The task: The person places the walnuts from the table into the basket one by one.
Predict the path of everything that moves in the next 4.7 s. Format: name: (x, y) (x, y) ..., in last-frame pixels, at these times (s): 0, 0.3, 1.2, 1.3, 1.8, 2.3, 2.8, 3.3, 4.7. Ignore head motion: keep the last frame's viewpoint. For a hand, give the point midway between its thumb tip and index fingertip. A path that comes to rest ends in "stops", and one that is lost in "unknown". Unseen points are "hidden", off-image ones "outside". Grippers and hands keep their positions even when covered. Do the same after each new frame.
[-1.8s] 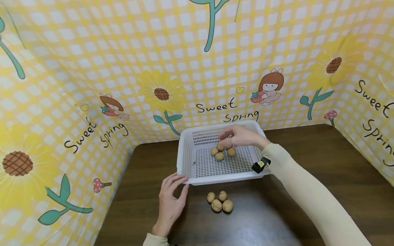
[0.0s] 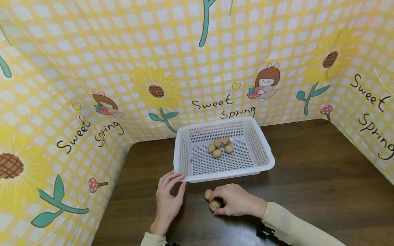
walnut: (214, 206) (213, 206) (210, 188) (210, 181) (210, 148) (208, 144) (209, 152) (211, 152) hidden
right hand: (205, 206) (204, 206) (203, 187) (202, 180) (202, 148) (199, 143) (201, 151) (203, 151) (203, 159)

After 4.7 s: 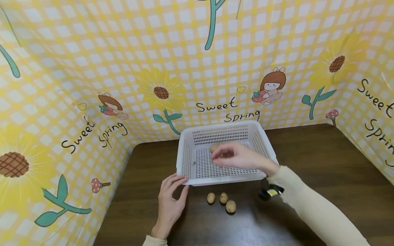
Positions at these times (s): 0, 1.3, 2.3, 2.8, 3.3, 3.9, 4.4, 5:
walnut: (231, 206) (233, 207) (235, 208) (240, 197) (238, 165) (231, 134) (227, 150) (227, 154)
right hand: (207, 161) (224, 208) (228, 208) (233, 195) (231, 164) (224, 134) (219, 150) (219, 153)

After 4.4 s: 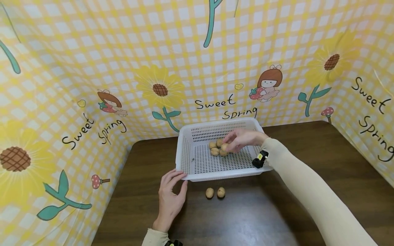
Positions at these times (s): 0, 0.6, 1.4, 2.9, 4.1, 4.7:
right hand: (217, 146) (218, 150) (219, 151) (215, 181) (212, 193) (213, 197)

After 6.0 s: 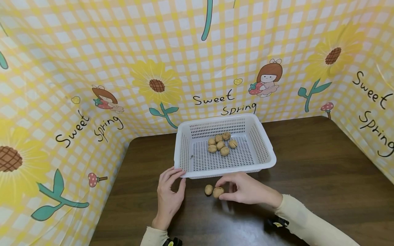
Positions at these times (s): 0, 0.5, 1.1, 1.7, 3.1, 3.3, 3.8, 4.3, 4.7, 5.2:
walnut: (219, 193) (224, 170) (232, 129) (236, 142) (233, 148) stops
walnut: (209, 189) (209, 189) (209, 189) (209, 189) (209, 189) (209, 189) (209, 189) (208, 192) (206, 200) (206, 203)
right hand: (211, 192) (216, 166) (225, 128) (228, 142) (223, 143) (219, 137) (203, 195) (200, 193) (202, 197) (198, 204)

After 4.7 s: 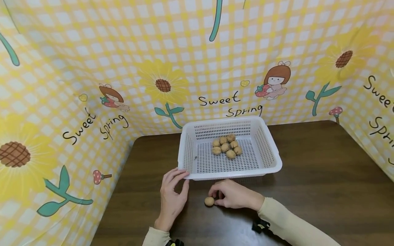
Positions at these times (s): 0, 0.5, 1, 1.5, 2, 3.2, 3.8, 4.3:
walnut: (209, 202) (209, 205) (208, 203) (212, 196) (220, 162) (222, 148) (223, 156) (223, 155)
right hand: (205, 199) (201, 206) (200, 205) (204, 198) (211, 163) (214, 149) (215, 156) (216, 145)

